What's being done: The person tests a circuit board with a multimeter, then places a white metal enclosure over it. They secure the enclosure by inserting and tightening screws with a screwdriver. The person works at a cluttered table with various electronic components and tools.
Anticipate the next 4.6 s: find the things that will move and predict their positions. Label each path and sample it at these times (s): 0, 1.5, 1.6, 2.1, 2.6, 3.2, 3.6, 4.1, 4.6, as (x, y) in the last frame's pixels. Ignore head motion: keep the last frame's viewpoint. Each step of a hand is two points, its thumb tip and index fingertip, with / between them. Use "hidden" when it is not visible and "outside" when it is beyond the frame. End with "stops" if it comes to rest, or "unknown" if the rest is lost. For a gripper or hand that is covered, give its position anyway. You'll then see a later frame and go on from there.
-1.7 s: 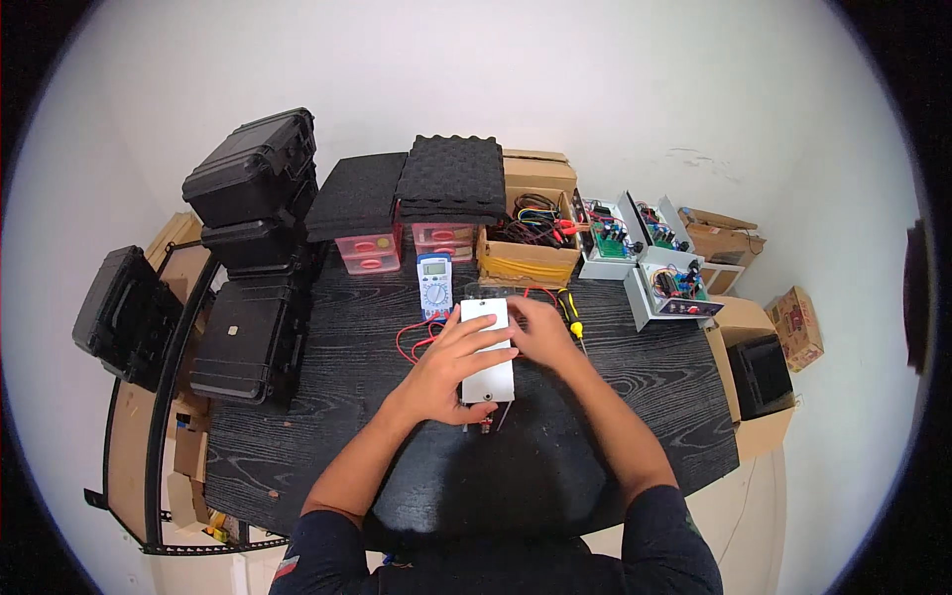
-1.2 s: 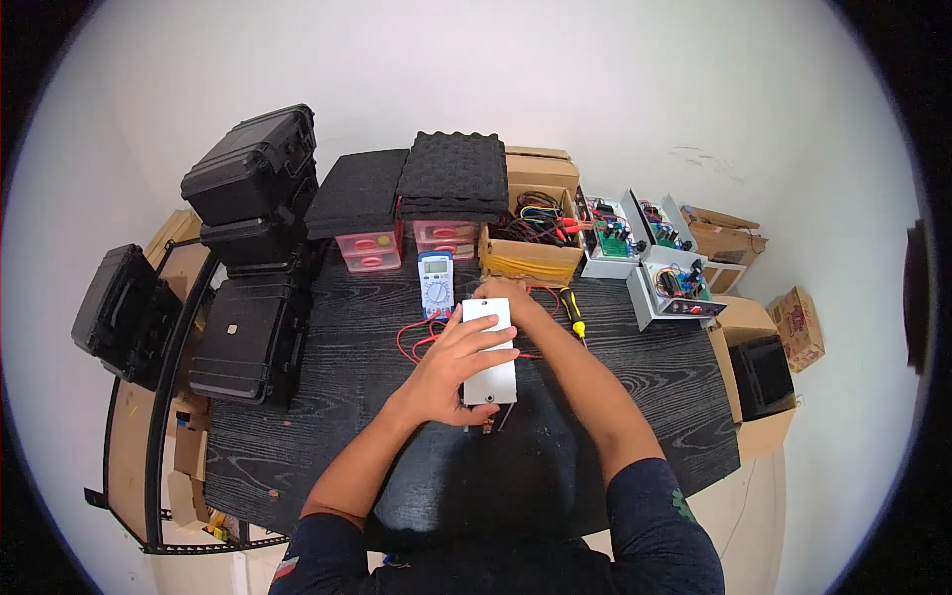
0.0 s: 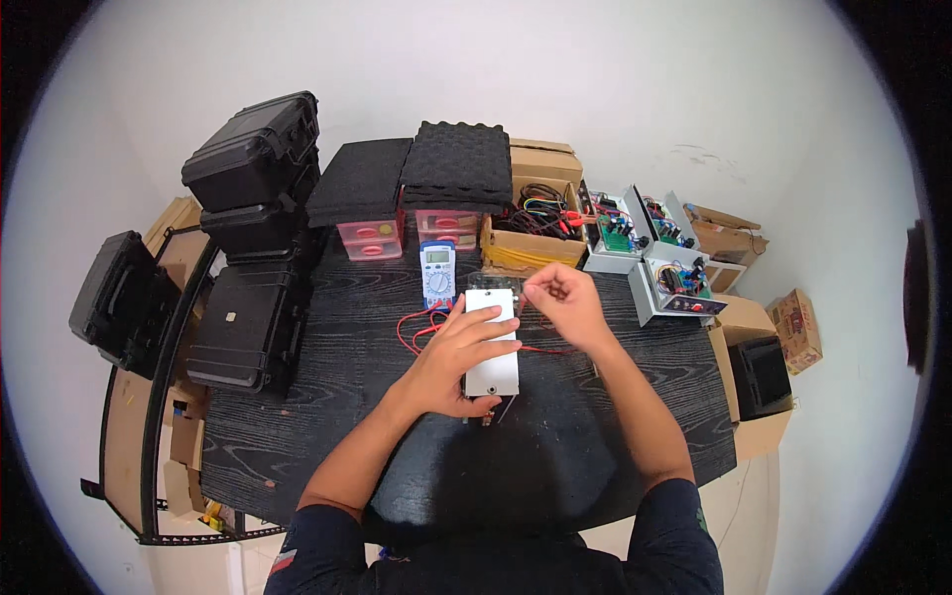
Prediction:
small black screw: (525, 284) (492, 388) (492, 390) hidden hidden hidden (494, 389) stops
right hand: (526, 291)/(527, 290) (498, 400)/(494, 385) (497, 401)/(495, 387) (496, 400)/(504, 388) (496, 398)/(496, 383) (490, 398)/(493, 385) (497, 348)/(513, 352) (489, 299)/(487, 295) (481, 303)/(482, 300)

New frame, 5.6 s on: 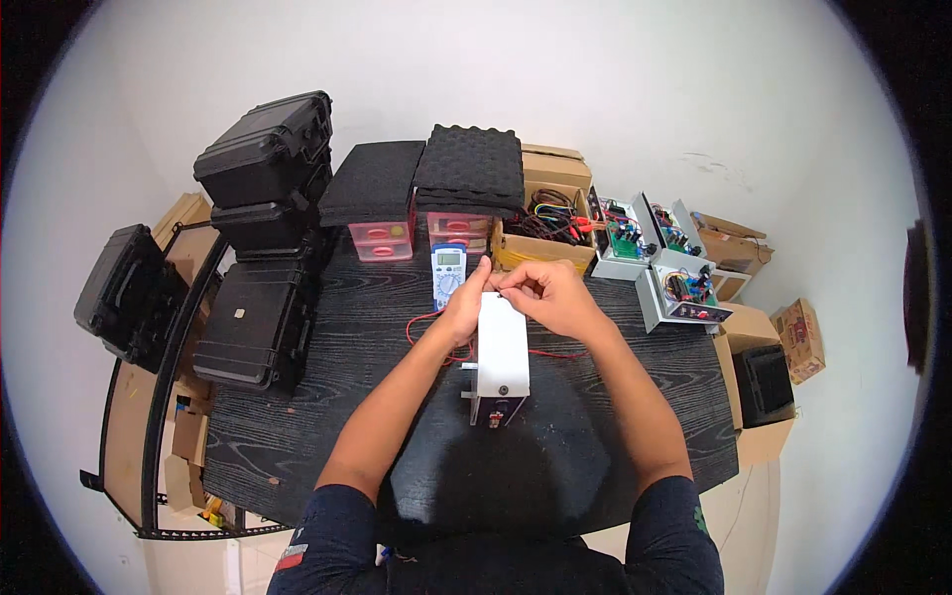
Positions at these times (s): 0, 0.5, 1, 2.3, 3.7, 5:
left hand: (482, 256)/(525, 287) (461, 266)/(500, 273) (499, 387)/(519, 362) (501, 381)/(519, 361) (500, 382)/(517, 360) (506, 394)/(518, 361)
right hand: (507, 295)/(505, 290) (509, 298)/(505, 290) (504, 301)/(504, 289) (502, 298)/(506, 291) (500, 298)/(509, 291) (583, 315)/(592, 298)

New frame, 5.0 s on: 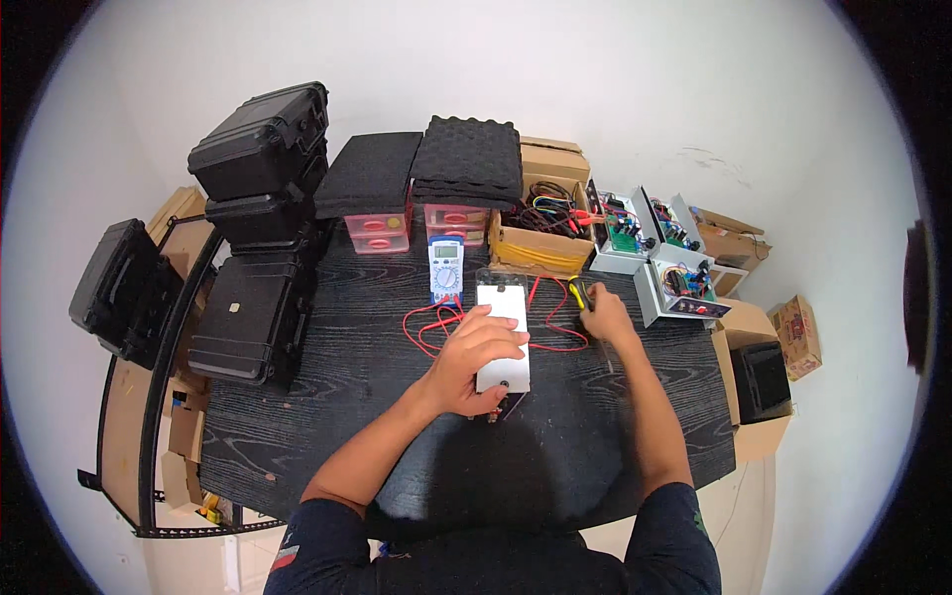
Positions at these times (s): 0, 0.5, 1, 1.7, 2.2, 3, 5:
yellow and black screwdriver: (585, 306) (604, 291) (567, 308) (552, 301) (545, 294) (541, 299) (539, 203)
right hand: (581, 309)/(590, 292) (607, 305)/(603, 238) (560, 335)/(559, 272) (518, 346)/(527, 283) (522, 342)/(525, 280) (526, 344)/(529, 286) (522, 218)/(515, 198)

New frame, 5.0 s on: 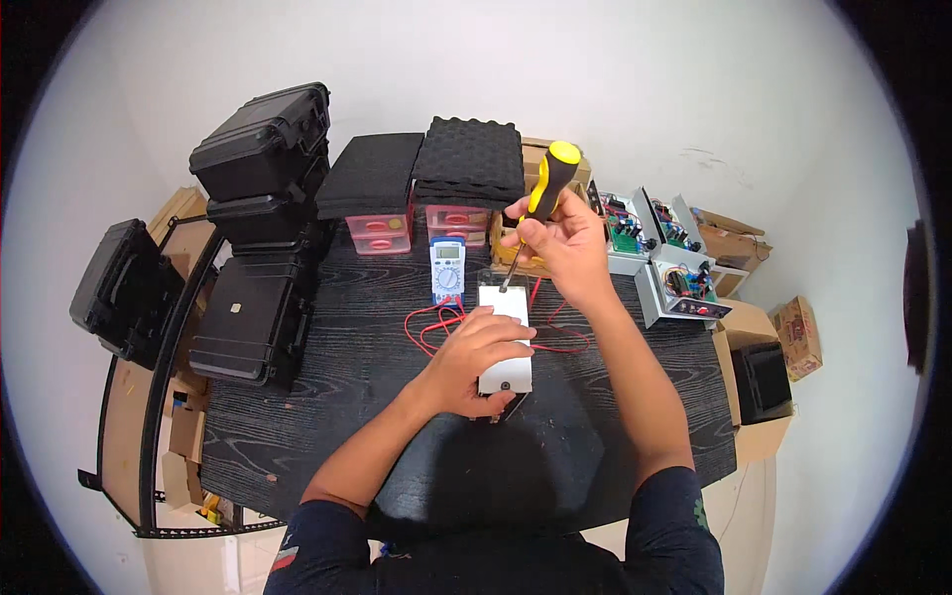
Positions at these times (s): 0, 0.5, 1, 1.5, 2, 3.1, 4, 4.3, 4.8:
white metal enclosure: (504, 347) (504, 346) (504, 346) (503, 347) (504, 347) (502, 346) (512, 347) (536, 352) (486, 390)
yellow and black screwdriver: (541, 204) (533, 197) (531, 195) (544, 205) (532, 196) (571, 178) (563, 300) (566, 304) (573, 311)
small black screw: (506, 385) (506, 385) (506, 385) (506, 385) (506, 385) (506, 385) (516, 386) (565, 386) hidden
small black screw: (503, 289) (502, 289) (503, 290) (502, 290) (502, 290) (500, 290) (511, 289) (555, 294) hidden
right hand: (524, 219)/(517, 199) (520, 221)/(523, 196) (520, 220)/(520, 198) (518, 221)/(522, 200) (513, 219)/(522, 199) (555, 193)/(543, 182) (557, 299)/(564, 289) (569, 301)/(555, 299) (534, 354)/(532, 344)

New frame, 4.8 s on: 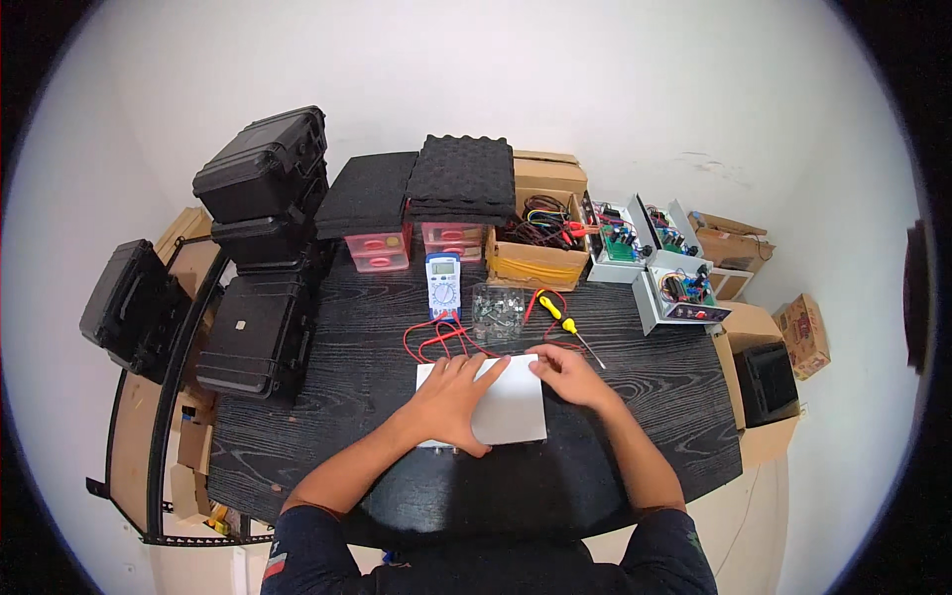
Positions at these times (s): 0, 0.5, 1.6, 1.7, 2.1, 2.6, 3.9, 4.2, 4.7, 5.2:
white metal enclosure: (483, 402) (480, 400) (470, 370) (475, 370) (484, 369) (487, 368) (497, 366) stops
small black screw: hidden hidden hidden hidden hidden hidden (495, 286) (498, 284) (514, 272) (506, 405)
left hand: (482, 443)/(504, 357) (481, 442)/(501, 355) (434, 443)/(495, 381) (456, 437)/(504, 381) (475, 424)/(515, 378) (494, 421)/(519, 380) (495, 433)/(529, 379) (496, 429)/(529, 379) (497, 434)/(530, 379) (503, 429)/(529, 384)
right hand: (531, 365)/(529, 356) (504, 440)/(508, 362) (491, 437)/(498, 328) (491, 436)/(500, 328) (496, 434)/(508, 329) (505, 302)/(504, 291) (504, 290)/(500, 284) (501, 283)/(497, 281) (520, 274)/(512, 270) (519, 410)/(512, 399)

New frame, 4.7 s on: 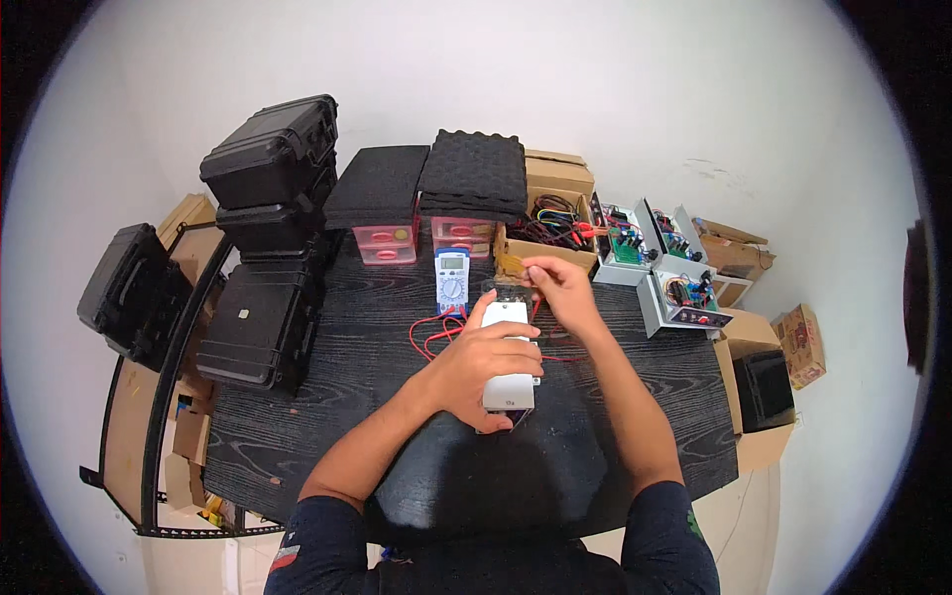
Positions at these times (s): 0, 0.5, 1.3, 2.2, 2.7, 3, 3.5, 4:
small black screw: (527, 269) (520, 402) hidden (526, 400) stops
left hand: (505, 431)/(540, 376) (511, 426)/(539, 382) (517, 422)/(543, 383) (517, 420)/(542, 384) (515, 417)/(538, 386) (515, 413)/(539, 386) (530, 394)/(551, 354) (498, 262)/(550, 290)
right hand: (532, 272)/(523, 268) (529, 407)/(523, 396) (522, 415)/(524, 396) (520, 413)/(528, 395) (543, 301)/(552, 310) (495, 302)/(498, 299) (496, 305)/(499, 301) (545, 280)/(550, 278)

